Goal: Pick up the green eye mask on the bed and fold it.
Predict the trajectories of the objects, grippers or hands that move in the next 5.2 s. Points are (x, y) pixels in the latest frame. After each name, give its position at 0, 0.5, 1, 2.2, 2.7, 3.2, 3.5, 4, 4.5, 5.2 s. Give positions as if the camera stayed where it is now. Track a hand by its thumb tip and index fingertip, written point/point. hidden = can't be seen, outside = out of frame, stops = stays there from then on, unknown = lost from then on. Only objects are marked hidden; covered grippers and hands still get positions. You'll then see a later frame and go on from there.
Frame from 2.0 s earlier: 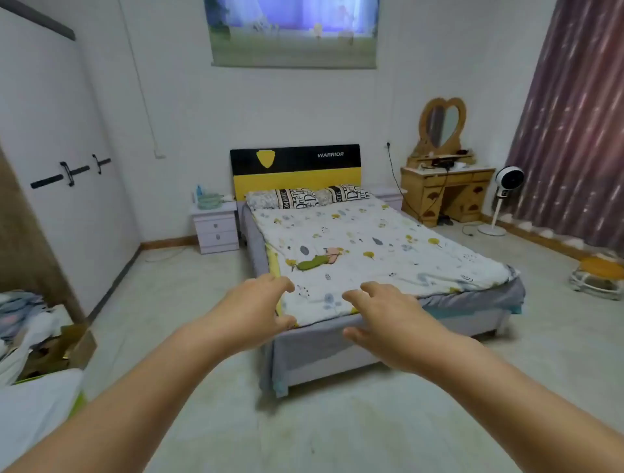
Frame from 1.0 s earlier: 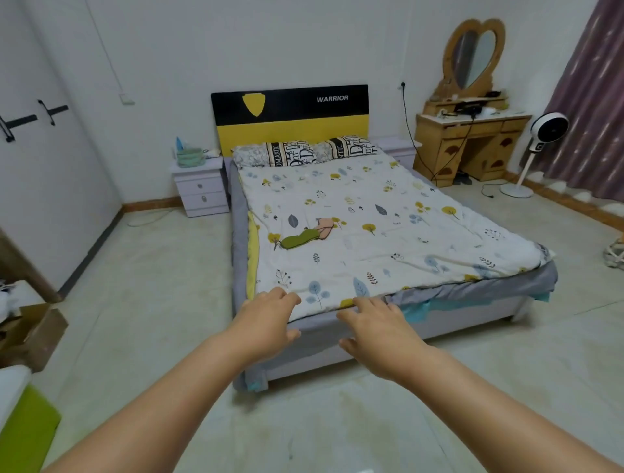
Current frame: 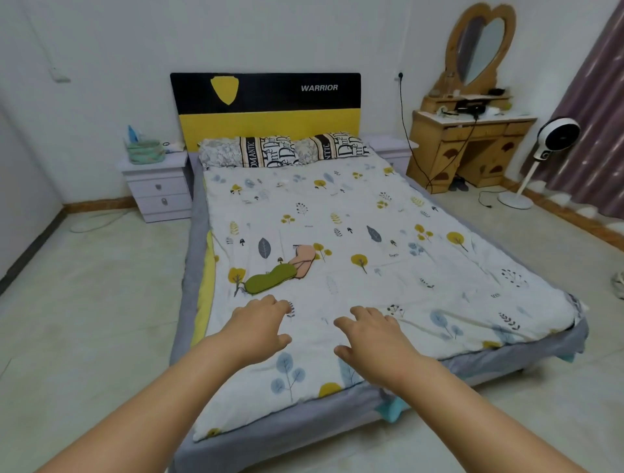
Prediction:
green eye mask with beige back: (270, 279) (270, 279) (270, 279) (270, 286) (278, 289) (288, 300) (276, 298) (284, 301) (284, 309) (263, 294)
left hand: (290, 332)/(290, 305) (315, 278)/(310, 264) (291, 247)/(290, 241) (262, 282)/(257, 272) (271, 283)/(262, 284) (268, 295)/(264, 292) (267, 283)/(272, 291) (272, 292)/(270, 291) (274, 295)/(271, 298) (258, 288)/(252, 279)
right hand: (335, 341)/(338, 320) (346, 275)/(345, 265) (316, 244)/(317, 241) (274, 275)/(270, 266) (286, 277)/(288, 277) (301, 285)/(299, 282) (282, 289)/(269, 285) (287, 286)/(290, 288) (289, 293)/(291, 293) (264, 286)/(265, 274)

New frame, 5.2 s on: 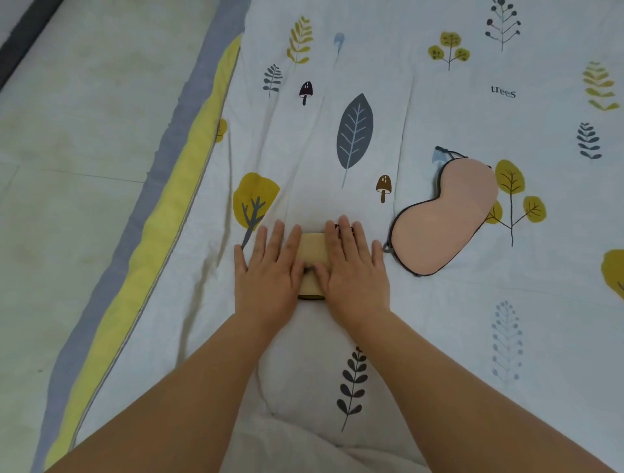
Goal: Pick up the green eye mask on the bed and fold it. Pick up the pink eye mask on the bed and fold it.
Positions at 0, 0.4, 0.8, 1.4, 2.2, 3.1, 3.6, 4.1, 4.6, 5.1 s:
green eye mask with beige back: (312, 261) (327, 260) (303, 256) stops
pink eye mask with gray back: (449, 217) (449, 217) (448, 208) (434, 232) (471, 328) (446, 318) (472, 326) (461, 330) (475, 332) (458, 335)
left hand: (298, 258)/(293, 223) (300, 232)/(293, 215) (391, 218)/(390, 214) (402, 217)/(406, 208) (431, 288)/(423, 269) (435, 281)/(441, 289) (409, 283)/(412, 275) (467, 322)/(465, 281) (468, 302)/(443, 297) (454, 297)/(444, 320)
right hand: (315, 259)/(331, 219) (355, 244)/(349, 225) (449, 228)/(440, 229) (454, 205)/(445, 199) (558, 330)/(557, 317) (522, 312)/(509, 295) (522, 319)/(514, 317) (483, 323)/(498, 284) (528, 314)/(530, 296) (494, 310)/(504, 319)

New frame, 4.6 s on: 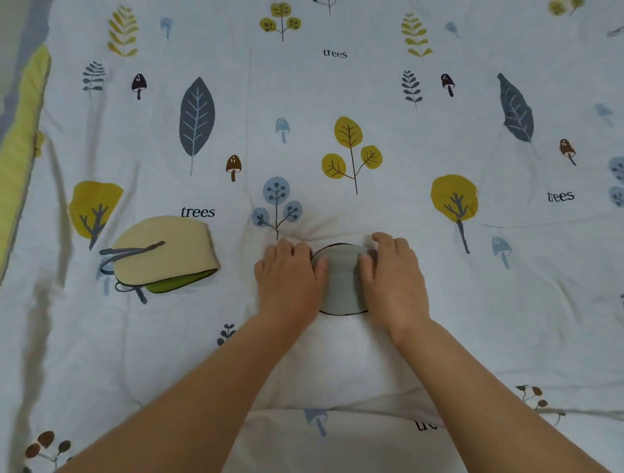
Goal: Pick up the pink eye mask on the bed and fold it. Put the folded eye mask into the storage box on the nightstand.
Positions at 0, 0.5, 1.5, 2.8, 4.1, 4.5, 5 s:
green eye mask with beige back: (166, 253) (166, 253) (196, 285) outside hidden hidden hidden
pink eye mask with gray back: (343, 279) (315, 287) (182, 255) hidden hidden hidden hidden
left hand: (318, 254)/(305, 256) (292, 253)/(282, 276) (136, 234)/(137, 236) unknown
right hand: (366, 251)/(372, 234) (330, 255)/(343, 261) (192, 227)/(212, 213) unknown

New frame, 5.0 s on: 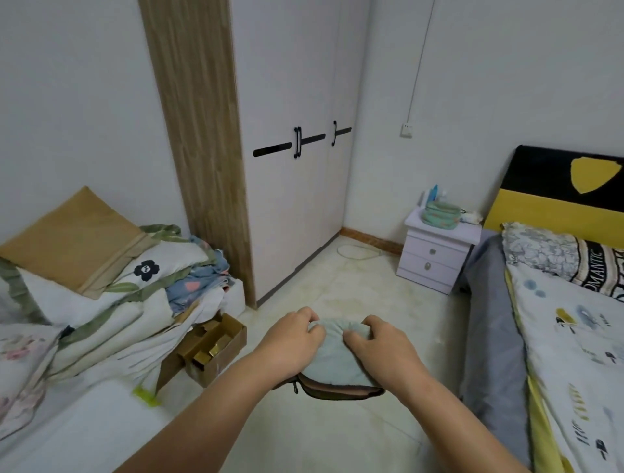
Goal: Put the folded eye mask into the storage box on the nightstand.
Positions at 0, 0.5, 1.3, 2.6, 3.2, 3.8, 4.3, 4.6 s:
green eye mask with beige back: (339, 396) (322, 299) (385, 234) (440, 192) (444, 184) (452, 185) (453, 194) hidden
pink eye mask with gray back: (335, 357) (325, 276) (388, 221) (441, 185) (446, 179) (453, 181) (454, 191) (447, 201)
left hand: (319, 317)/(320, 316) (321, 249)/(323, 253) (384, 204)/(385, 209) (438, 175)/(439, 179) (444, 170)/(445, 173) (451, 174)/(451, 177) (452, 185)/(451, 188) (445, 196)/(445, 199)
right hand: (347, 326)/(354, 334) (337, 257)/(343, 268) (396, 207)/(400, 214) (447, 176)/(450, 182) (451, 172)/(454, 176) (458, 175)/(459, 180) (458, 187)/(459, 190) (451, 198)/(453, 201)

